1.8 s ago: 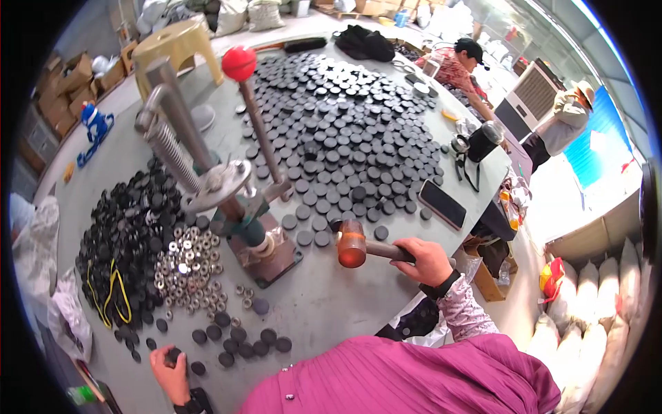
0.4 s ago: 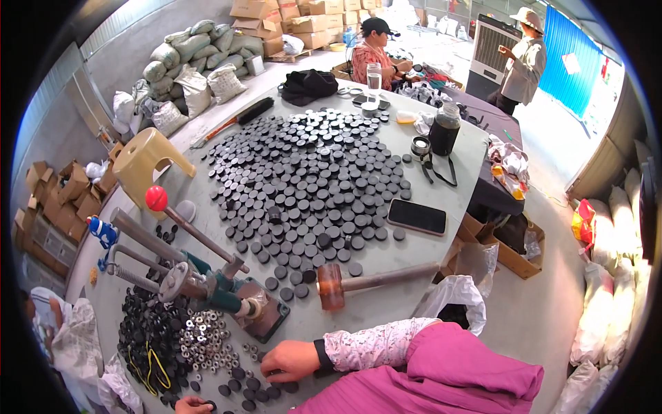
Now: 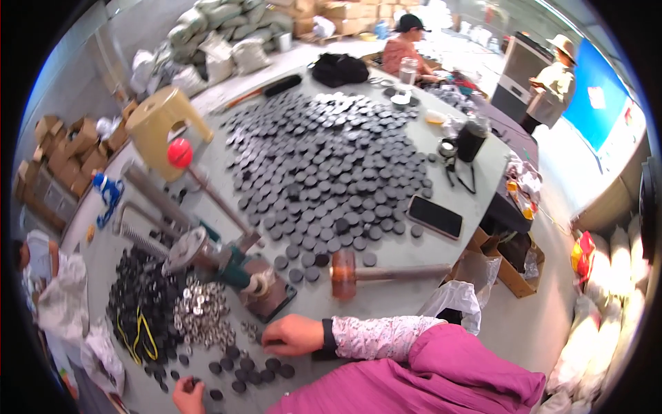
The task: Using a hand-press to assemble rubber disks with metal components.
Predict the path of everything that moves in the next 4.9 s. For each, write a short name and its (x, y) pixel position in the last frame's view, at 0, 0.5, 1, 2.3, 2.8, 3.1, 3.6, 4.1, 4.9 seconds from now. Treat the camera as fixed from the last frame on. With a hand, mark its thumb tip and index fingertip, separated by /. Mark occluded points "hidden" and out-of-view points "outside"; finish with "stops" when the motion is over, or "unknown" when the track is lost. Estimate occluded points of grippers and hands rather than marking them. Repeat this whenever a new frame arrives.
press lever with red knob: (215, 197) (215, 197) (215, 197) (252, 232) (259, 263) (235, 247) (238, 240) (241, 236) (267, 262)
black disk: (190, 385) (251, 294) (258, 290) hidden hidden hidden hidden hidden hidden
black disk cap with center peg: hidden (272, 331) (272, 331) (272, 331) (277, 331) (271, 311) (270, 292) (263, 287) (260, 283)
black disk with metal bearing: hidden hidden hidden hidden (276, 334) (270, 314) (268, 295) (262, 291) hidden
left hand: (196, 384)/(190, 379) (257, 302)/(251, 294) (266, 296)/(255, 281) (259, 296)/(239, 276) (276, 343)/(268, 328) (274, 325)/(263, 310) (272, 302)/(260, 289) (266, 297)/(252, 284) (273, 285)/(259, 272)
right hand: (271, 351)/(271, 344) (300, 273)/(299, 272) (271, 289)/(263, 264) (281, 167)/(287, 182) (318, 297)/(320, 263) (249, 172)/(253, 176) (244, 168)/(247, 169) (245, 163)/(245, 171) (308, 300)/(313, 263)

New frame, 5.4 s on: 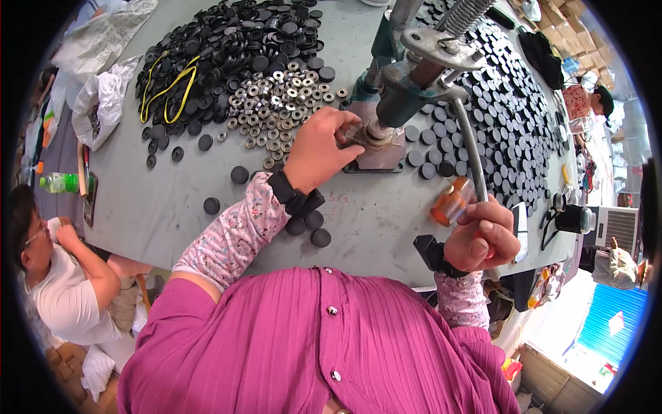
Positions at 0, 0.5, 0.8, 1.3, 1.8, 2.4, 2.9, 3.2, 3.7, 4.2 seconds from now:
press lever with red knob: (473, 155) (464, 151) (489, 133) (507, 90) (507, 89) (451, 24) stops
black disk cap with center peg: (361, 130) (363, 129) (364, 128) (365, 172) (373, 212) (378, 191) (359, 232) (386, 222) (396, 227) (401, 226)
black disk with metal bearing: hidden hidden hidden (375, 176) (375, 205) (388, 192) (365, 236) (399, 205) (412, 215) (415, 216)
left hand: (355, 151)/(358, 121) (375, 146)/(371, 113) (379, 142)/(373, 120) (351, 181)/(375, 144) (358, 225)/(385, 184) (359, 170)/(382, 160) (355, 243)/(366, 237) (382, 231)/(398, 229) (392, 233)/(404, 233) (399, 221)/(408, 239)
right hand: (481, 252)/(489, 223) (454, 238)/(467, 219) (545, 196)/(539, 180) (578, 70)/(554, 65) (576, 73)/(551, 50) (366, 216)/(386, 160) (364, 251)/(366, 204) (434, 206)/(388, 178) (454, 214)/(387, 193) (475, 206)/(398, 199)

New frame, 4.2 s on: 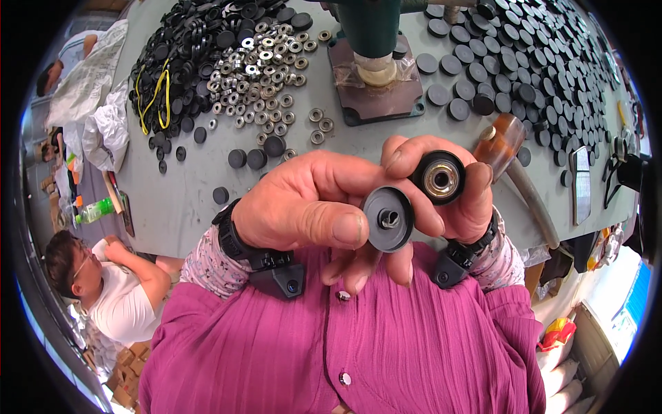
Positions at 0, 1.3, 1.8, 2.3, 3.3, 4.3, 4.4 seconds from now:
black disk cap with center peg: (387, 218) (321, 141) (430, 170) hidden hidden hidden hidden
black disk with metal bearing: (440, 177) hidden hidden (395, 173) (377, 167) stops
left hand: (358, 227)/(418, 222) (313, 135)/(323, 147) (348, 151)/(358, 153) (354, 164)/(358, 162) (308, 151)/(301, 138) (259, 161)/(253, 149) (263, 161)/(257, 149)
right hand: (519, 169)/(390, 168) (355, 139)/(358, 128) (418, 187)/(427, 164) (565, 304)/(565, 312) (373, 171)/(374, 157) (394, 159)/(395, 155) (394, 159)/(395, 156)

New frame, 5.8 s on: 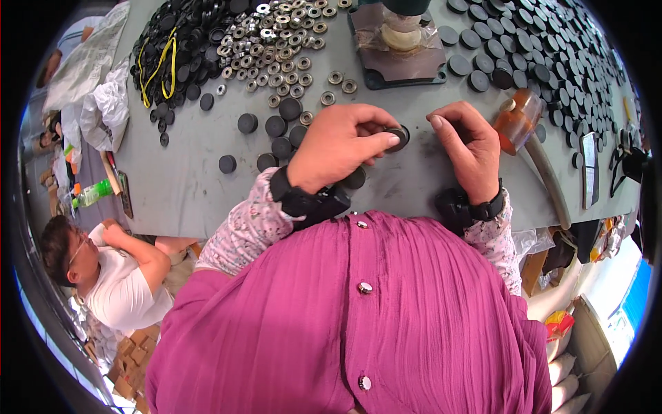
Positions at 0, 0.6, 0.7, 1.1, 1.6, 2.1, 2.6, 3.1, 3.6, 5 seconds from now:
black disk with metal bearing: (400, 136) (400, 135) (397, 139) (398, 45) hidden hidden hidden hidden hidden hidden
black disk: (392, 140) (399, 132) (397, 136) (396, 42) hidden hidden hidden hidden hidden hidden
black disk: (341, 157) (341, 157) (341, 157) (341, 157) (341, 157) (346, 160) (392, 42) hidden hidden hidden
black disk: (354, 178) (354, 178) (354, 178) (354, 178) (354, 178) (354, 178) (354, 178) (354, 178) (375, 56) hidden
black disk: (321, 168) (321, 168) (321, 168) (321, 168) (321, 168) (321, 168) (321, 168) (321, 168) (321, 168) (373, 38)
left hand: (391, 139)/(391, 130) (398, 143)/(401, 123) (394, 148)/(400, 120) (402, 59)/(390, 34) (404, 49)/(393, 22) (343, 172)/(353, 145) (402, 55)/(386, 27) (370, 155)/(380, 117) (392, 79)/(384, 46) (388, 58)/(373, 41)
right hand: (434, 121)/(435, 119) (432, 122)/(435, 119) (433, 122)/(435, 121) (462, 109)/(461, 109) unknown

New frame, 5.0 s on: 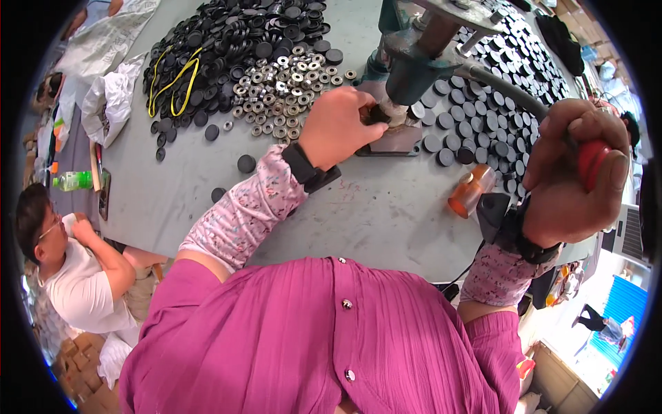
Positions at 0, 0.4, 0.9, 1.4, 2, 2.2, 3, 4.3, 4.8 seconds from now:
press lever with red knob: (514, 93) (484, 141) (516, 96) (487, 141) (513, 91) (518, 94) (493, 133) (510, 105) (486, 144)
black disk: hidden (290, 206) (290, 206) (290, 206) (309, 206) (369, 131) hidden hidden hidden
black disk: hidden hidden hidden hidden hidden hidden (286, 180) (374, 117) hidden
left hand: (378, 133)/(369, 116) (350, 142)/(347, 117) (404, 121)/(393, 92) (321, 168)/(320, 140) (303, 218)/(314, 195) (370, 148)/(368, 124) (286, 190)/(283, 166) (382, 132)/(373, 109) (309, 138)/(304, 123)
right hand: (625, 157)/(577, 109) (475, 249)/(479, 215) (622, 156)/(576, 115) (476, 248)/(484, 212) (626, 149)/(575, 99) (630, 156)/(578, 108) (509, 260)/(504, 208) (610, 212)/(556, 150) (474, 248)/(478, 218)

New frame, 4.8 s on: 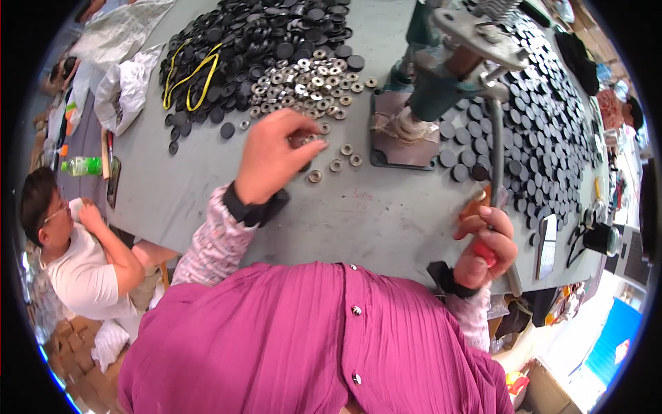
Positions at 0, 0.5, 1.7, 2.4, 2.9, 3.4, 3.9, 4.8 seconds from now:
press lever with red knob: (498, 160) (534, 107) (541, 125) (531, 118) (496, 149) (598, 148) (523, 142) (573, 142)
black disk: hidden hidden (272, 175) (396, 129) hidden hidden hidden hidden
black disk: hidden hidden (274, 196) (274, 201) (273, 204) (324, 172) (368, 122) hidden
black disk: (230, 197) (230, 197) (230, 197) (230, 197) (230, 197) (230, 197) (230, 197) (252, 211)
left hand: (321, 144)/(316, 130) (309, 178)/(306, 152) (276, 192)/(276, 165) (402, 138)/(395, 115) (280, 215)/(281, 185) (323, 187)/(324, 163) (387, 136)/(381, 116) (259, 223)/(250, 196)

